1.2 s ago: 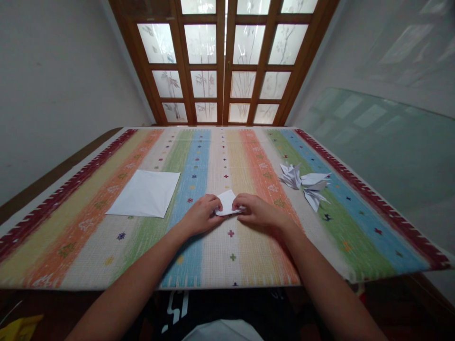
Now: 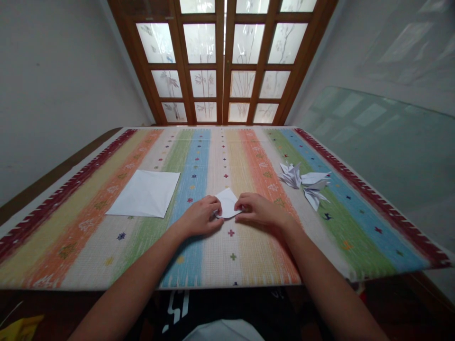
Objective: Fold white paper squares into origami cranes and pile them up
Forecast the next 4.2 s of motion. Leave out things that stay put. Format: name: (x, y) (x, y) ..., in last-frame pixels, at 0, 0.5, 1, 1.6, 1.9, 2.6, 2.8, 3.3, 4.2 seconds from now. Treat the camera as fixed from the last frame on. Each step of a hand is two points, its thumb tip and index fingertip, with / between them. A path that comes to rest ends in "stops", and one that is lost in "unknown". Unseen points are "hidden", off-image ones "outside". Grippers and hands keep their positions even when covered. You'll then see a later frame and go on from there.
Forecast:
left hand: (222, 219)/(220, 218) (218, 211)/(221, 211) (218, 211)/(224, 206) (218, 211)/(225, 206) (218, 212)/(226, 209) (218, 213)/(227, 198) (218, 212)/(228, 199) (220, 212)/(226, 204) (220, 205)/(218, 217)
right hand: (236, 216)/(236, 214) (234, 209)/(232, 201) (233, 204)/(228, 198) (232, 201)/(226, 190) (230, 202)/(224, 186) (230, 204)/(227, 200) (230, 207)/(227, 210) (234, 206)/(234, 207) (237, 201)/(236, 200)

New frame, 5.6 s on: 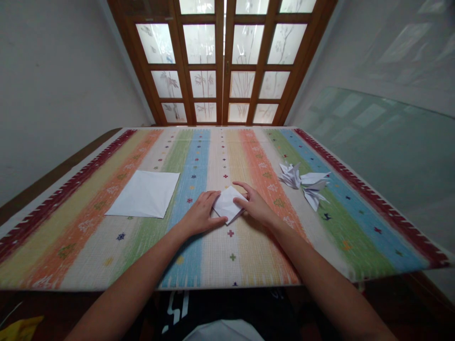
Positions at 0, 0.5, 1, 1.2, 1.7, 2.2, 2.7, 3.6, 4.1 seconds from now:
left hand: (225, 217)/(224, 195) (228, 221)/(225, 194) (229, 219)/(224, 194) (228, 215)/(224, 193) (224, 210)/(224, 193) (220, 215)/(226, 196) (218, 211)/(228, 196) (218, 210)/(226, 195) (227, 213)/(232, 200)
right hand: (235, 201)/(231, 184) (230, 208)/(234, 198) (227, 208)/(228, 209) (228, 223)/(227, 212) (228, 208)/(227, 208) (235, 199)/(231, 190) (231, 202)/(232, 204) (227, 211)/(222, 192) (239, 204)/(225, 203)

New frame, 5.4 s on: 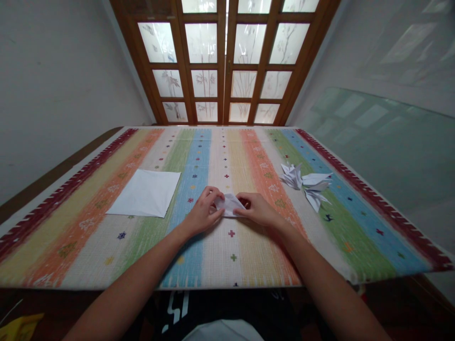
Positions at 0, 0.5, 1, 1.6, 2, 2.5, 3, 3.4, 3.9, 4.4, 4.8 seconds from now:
left hand: (222, 209)/(225, 202) (219, 199)/(215, 203) (215, 209)/(222, 206) (226, 221)/(227, 203) (225, 221)/(227, 202) (226, 222)/(227, 200) (225, 220)/(227, 201) (226, 220)/(226, 202) (225, 219)/(226, 199) (225, 219)/(226, 195) (231, 222)/(228, 193)
right hand: (234, 211)/(235, 210) (234, 209)/(227, 202) (234, 208)/(235, 212) (237, 209)/(235, 201) (238, 204)/(236, 196) (238, 201)/(237, 195) (239, 199)/(237, 195) (240, 200)/(238, 196) (238, 199)/(234, 196) (236, 196)/(238, 203) (238, 193)/(242, 199)

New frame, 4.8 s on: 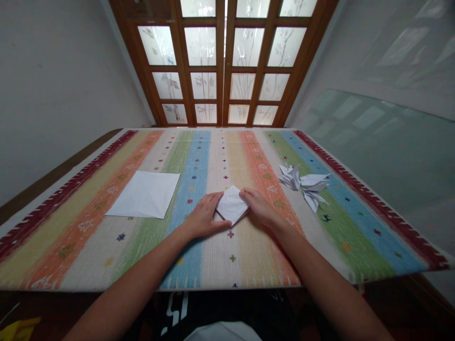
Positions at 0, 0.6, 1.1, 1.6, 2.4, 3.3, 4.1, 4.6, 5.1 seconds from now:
partly folded white origami paper: (231, 206) (230, 205) (226, 204) (225, 202) (224, 201) (228, 208) (226, 216) stops
left hand: (230, 223)/(227, 194) (231, 222)/(227, 195) (231, 219)/(227, 195) (230, 213)/(227, 195) (223, 212)/(226, 195) (216, 212)/(227, 199) (214, 211)/(226, 200) (216, 206)/(223, 203) (227, 214)/(228, 199)
right hand: (237, 194)/(241, 200) (231, 209)/(227, 207) (229, 216)/(231, 219) (230, 215)/(230, 215) (231, 210)/(227, 202) (236, 202)/(233, 198) (227, 210)/(221, 199) (225, 215)/(218, 201) (230, 207)/(225, 207)

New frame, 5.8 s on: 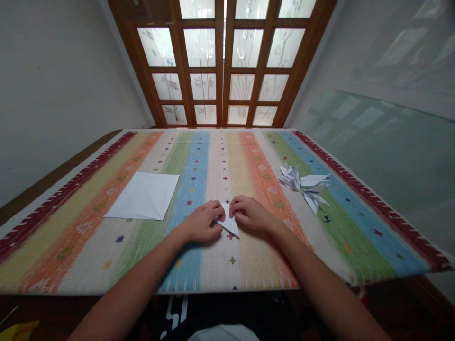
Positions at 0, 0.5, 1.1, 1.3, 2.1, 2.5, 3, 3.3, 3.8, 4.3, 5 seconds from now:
partly folded white origami paper: (227, 218) (227, 216) (226, 213) (225, 209) (226, 207) (222, 204) (220, 199) (222, 200) (224, 206) (224, 210) (225, 215)
left hand: (218, 224)/(223, 224) (219, 218)/(222, 209) (216, 207)/(222, 204) (215, 205)/(222, 198) (215, 200)/(219, 201) (217, 197)/(228, 201) (218, 200)/(213, 180) (215, 202)/(221, 196) (220, 201)/(219, 189) (215, 208)/(221, 204) (220, 213)/(227, 211)
right hand: (237, 214)/(230, 220) (233, 219)/(231, 208) (234, 206)/(233, 206) (234, 206)/(230, 203) (232, 199)/(235, 198) (225, 215)/(223, 204) (231, 207)/(227, 202) (230, 204)/(229, 202) (232, 199)/(235, 194) (235, 205)/(228, 205) (235, 215)/(227, 218)

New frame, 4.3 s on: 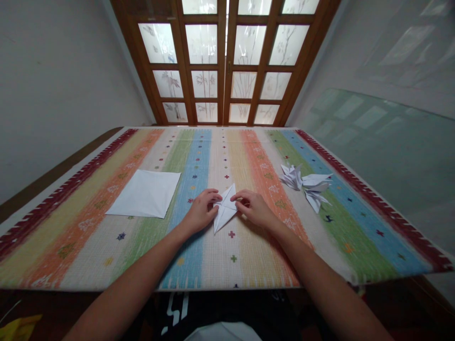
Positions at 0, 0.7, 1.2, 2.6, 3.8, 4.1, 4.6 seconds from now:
left hand: (216, 207)/(222, 202) (221, 211)/(228, 209) (223, 217)/(223, 218) (221, 217)/(224, 219) (219, 212)/(222, 213) (219, 210)/(223, 210) (216, 212)/(222, 214)
right hand: (237, 204)/(230, 203) (236, 214)/(229, 217) (234, 224)/(232, 220) (235, 210)/(228, 209) (233, 209)/(224, 209) (235, 209)/(227, 207) (232, 209)/(228, 211)

